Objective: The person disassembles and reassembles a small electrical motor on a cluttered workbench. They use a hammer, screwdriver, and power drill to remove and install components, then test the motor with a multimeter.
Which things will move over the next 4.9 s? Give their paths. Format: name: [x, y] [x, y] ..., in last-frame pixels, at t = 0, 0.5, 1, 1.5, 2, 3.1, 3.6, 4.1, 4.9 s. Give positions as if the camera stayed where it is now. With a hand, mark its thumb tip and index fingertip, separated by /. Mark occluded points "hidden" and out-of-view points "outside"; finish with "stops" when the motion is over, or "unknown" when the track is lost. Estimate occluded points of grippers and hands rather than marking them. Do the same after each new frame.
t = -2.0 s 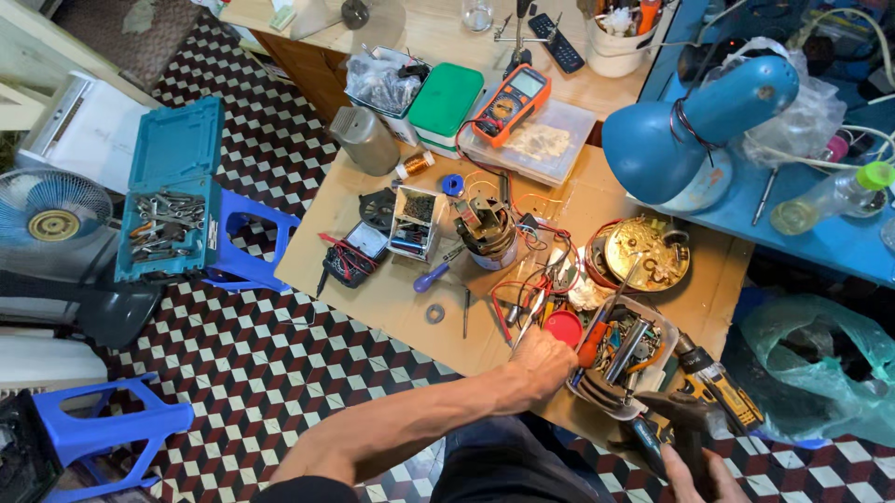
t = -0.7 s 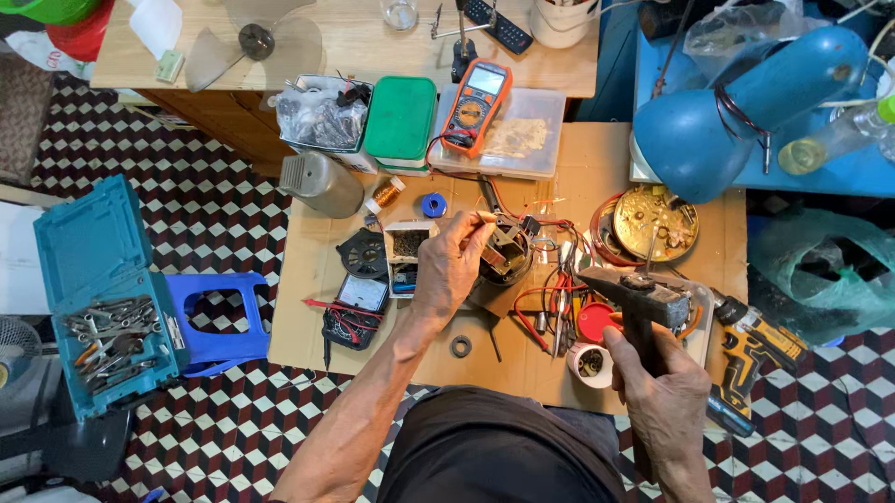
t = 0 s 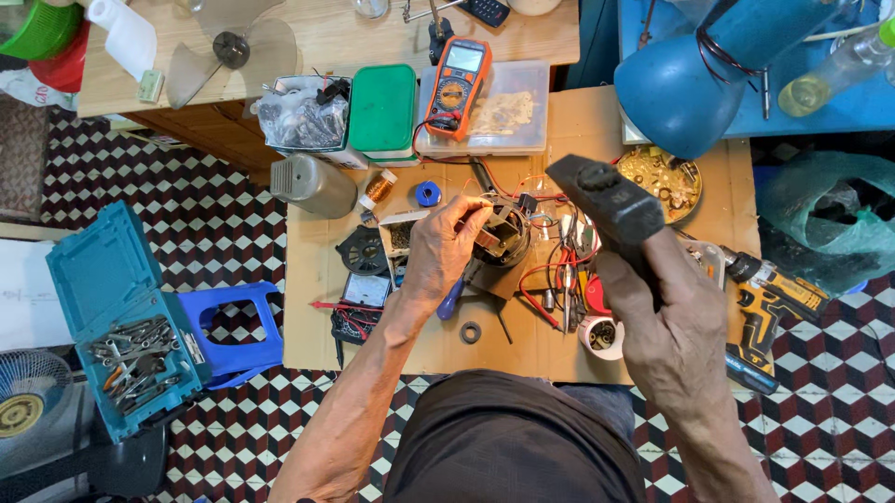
hammer with wooden handle: [632, 245] [605, 213] [602, 251] [599, 262] [596, 264] [714, 326] [716, 307] [710, 322] [717, 341]
electric fan motor with wires: [499, 231] [499, 231] [499, 231] [499, 231] [499, 231] [499, 231] [499, 231] [501, 233] [475, 252]
thin metal punch: [484, 204] [482, 212] [488, 207] hidden hidden [609, 325] [583, 329] hidden hidden
left hand: [486, 213]/[483, 203] [483, 213]/[480, 206] [489, 221]/[484, 209] [490, 220]/[482, 215] [492, 223]/[486, 215] [594, 334]/[597, 318] [583, 347]/[574, 324] [539, 257]/[502, 225] [473, 248]/[468, 237]
right hand: [606, 262]/[608, 225] [562, 230]/[604, 190] [512, 222]/[516, 188] [504, 227]/[515, 206] [506, 227]/[515, 205] [693, 327]/[702, 325] [701, 317]/[723, 298] [669, 340]/[694, 318] [582, 284]/[572, 270]

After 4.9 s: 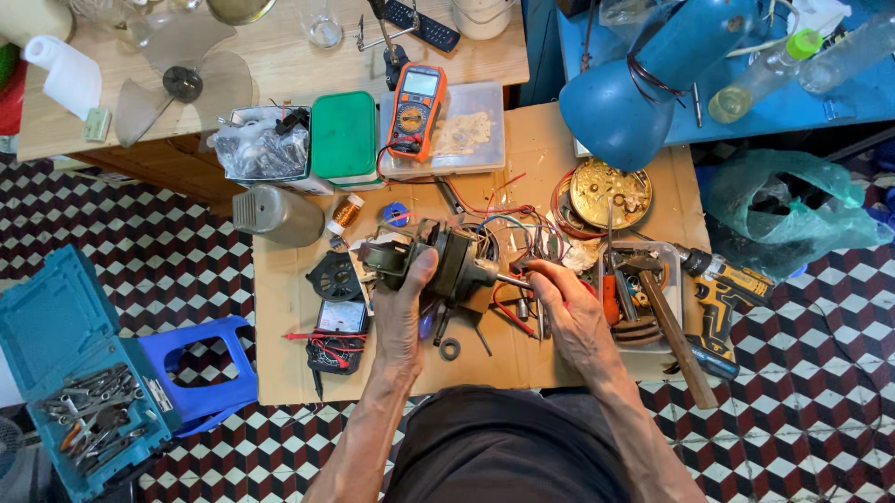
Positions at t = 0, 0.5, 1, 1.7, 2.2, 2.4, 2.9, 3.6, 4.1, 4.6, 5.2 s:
electric fan motor with wires: [436, 264] [469, 283] [482, 289] [485, 295] [477, 297] [476, 300] [471, 301] [474, 301] [479, 303] [482, 297] [477, 294]
left hand: [433, 260]/[429, 249] [453, 278]/[477, 272] [466, 283]/[483, 277] [471, 288]/[495, 288] [453, 290]/[481, 284] [448, 293]/[476, 285] [448, 293]/[475, 288] [451, 294]/[469, 288] [452, 292]/[475, 288] [456, 282]/[478, 281] [451, 283]/[469, 281]
right hand: [540, 284]/[531, 272] [571, 315]/[564, 318] [585, 313]/[581, 349] [584, 320]/[577, 344] [565, 327]/[561, 328] [572, 331]/[563, 334] [574, 316]/[566, 359] [563, 329]/[557, 340] [570, 344]/[572, 333] [574, 335]/[581, 336] [561, 320]/[566, 308]

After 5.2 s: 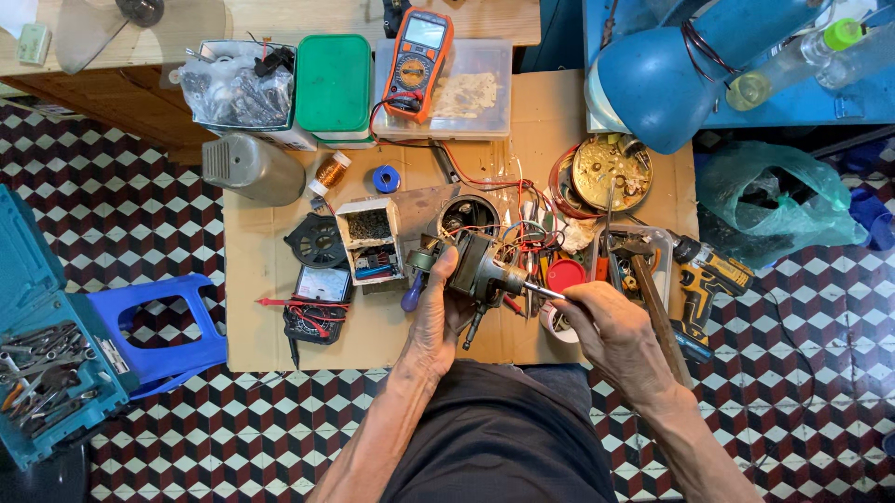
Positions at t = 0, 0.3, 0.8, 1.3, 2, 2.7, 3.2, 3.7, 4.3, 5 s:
electric fan motor with wires: [470, 270] [470, 270] [416, 291] [359, 217] [449, 231] [455, 218] [474, 231] [465, 238] [462, 232] [471, 225]
round gold and red tin lid: [613, 172] [613, 172] [613, 172] [613, 172] [613, 199] [603, 165] [594, 132] [594, 132] [594, 132] [599, 165]
left hand: [450, 259]/[466, 256] [450, 261]/[467, 260] [393, 290]/[419, 281] [390, 238]/[373, 217] [486, 254]/[456, 223] [490, 228]/[454, 211] [506, 255]/[450, 208] [495, 258]/[442, 215] [491, 265]/[440, 214] [495, 251]/[448, 205]
right hand: [562, 304]/[567, 292] [570, 305]/[564, 322] [503, 325]/[508, 318] [588, 309]/[588, 303] [612, 201]/[609, 202] [561, 145]/[569, 142] [548, 195]/[551, 183] [476, 199]/[477, 186] [487, 220]/[460, 198] [600, 197]/[599, 188]

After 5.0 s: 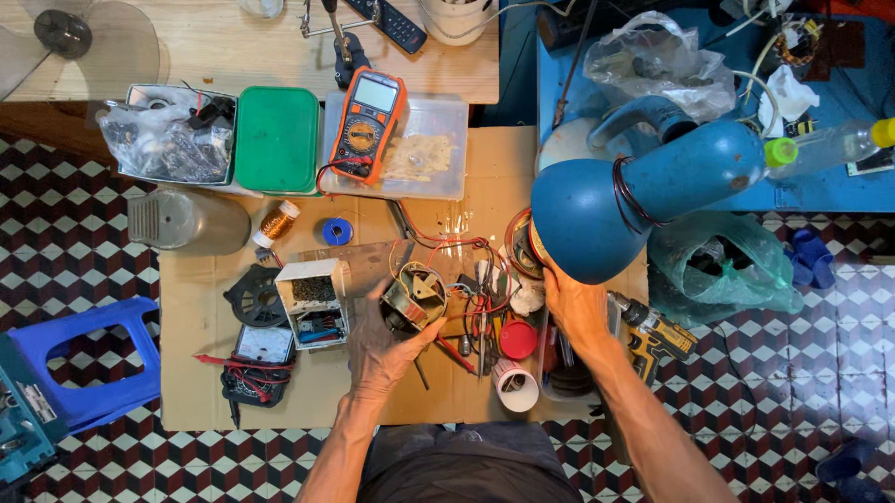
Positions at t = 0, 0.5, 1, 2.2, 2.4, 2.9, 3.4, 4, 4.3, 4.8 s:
electric fan motor with wires: [414, 300] [405, 306] [407, 307] [410, 316] [413, 309] [419, 311] [405, 332] [400, 336] stops
round gold and red tin lid: [543, 249] [544, 234] [544, 239] [593, 210] stops
left hand: [438, 326]/[390, 280] [433, 328]/[378, 287] [436, 332]/[381, 288] [427, 349]/[399, 283] [427, 344]/[397, 274] [426, 344]/[400, 277] [404, 358]/[390, 299] [399, 364]/[382, 308] [405, 362]/[381, 310] [406, 366]/[378, 316]
right hand: [547, 269]/[547, 259] [549, 252]/[545, 248] [570, 242]/[577, 233] [473, 382]/[472, 367] [445, 349]/[445, 336] [436, 344]/[443, 336] [420, 363]/[429, 359] [412, 374]/[418, 373] [423, 374]/[428, 367] [419, 373]/[427, 369]

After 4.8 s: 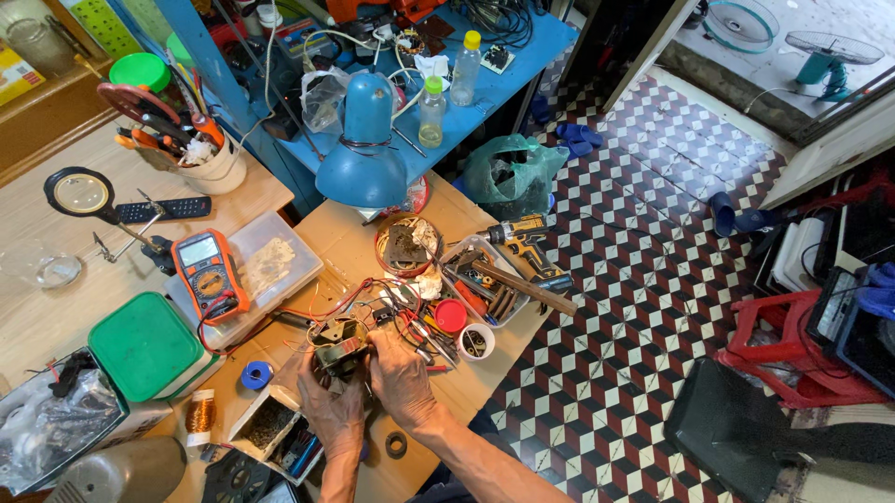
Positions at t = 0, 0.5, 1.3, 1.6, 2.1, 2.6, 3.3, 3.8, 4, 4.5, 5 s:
electric fan motor with wires: [341, 347] [337, 346] [335, 349] [334, 348] [340, 358] [335, 335] [317, 323] stops
round gold and red tin lid: [411, 196] [411, 196] [411, 196] [411, 196] [411, 196] [411, 196] [411, 196] [411, 196] [411, 196] [373, 178] [375, 183]
left hand: [364, 361]/[313, 348] [369, 361]/[311, 347] [365, 363]/[311, 350] [364, 363]/[310, 350] [365, 354]/[313, 339] [360, 347]/[306, 332] [384, 384]/[333, 388] [474, 240]/[451, 241] [459, 210]/[438, 207] [418, 209]/[407, 211] [409, 215]/[404, 220]
right hand: [374, 353]/[373, 341] [378, 342]/[384, 337] [375, 343]/[381, 339] [372, 345]/[379, 340] [370, 351]/[367, 337] [379, 346]/[368, 329] [497, 230]/[493, 223] [435, 170]/[429, 162] [417, 169]/[413, 160] [384, 169]/[372, 161] [386, 182]/[376, 176]

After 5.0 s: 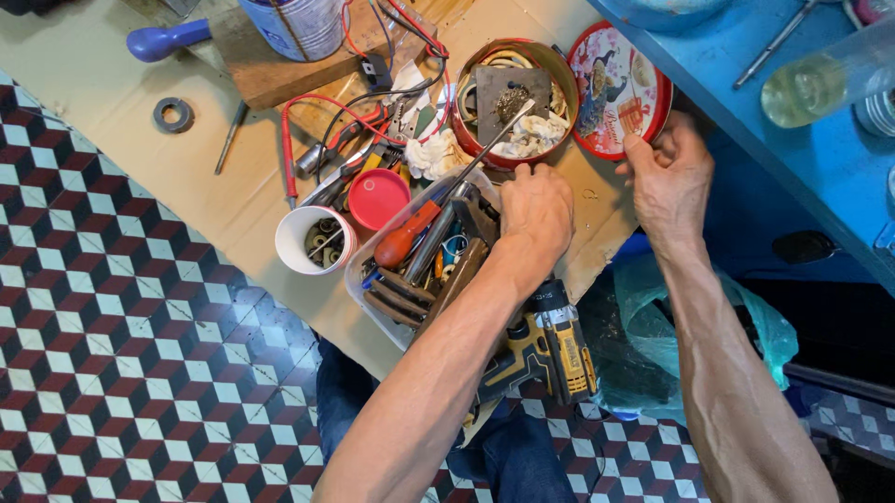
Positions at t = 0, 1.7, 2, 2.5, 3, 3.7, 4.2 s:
round gold and red tin lid: [620, 92] [529, 156] [512, 142] [515, 136] [519, 130] [523, 129] [515, 131]
left hand: [566, 195]/[556, 188] [491, 160]/[472, 129] [461, 129]/[453, 100] [462, 147]/[448, 103] [469, 140]/[452, 103] [475, 138]/[457, 104] [459, 131]/[449, 97]
right hand: [629, 134]/[641, 116] [665, 145]/[671, 123] [667, 129]/[669, 126] [647, 81]/[682, 81] [644, 59]/[663, 57] [530, 12]/outside [642, 98]/[649, 91]

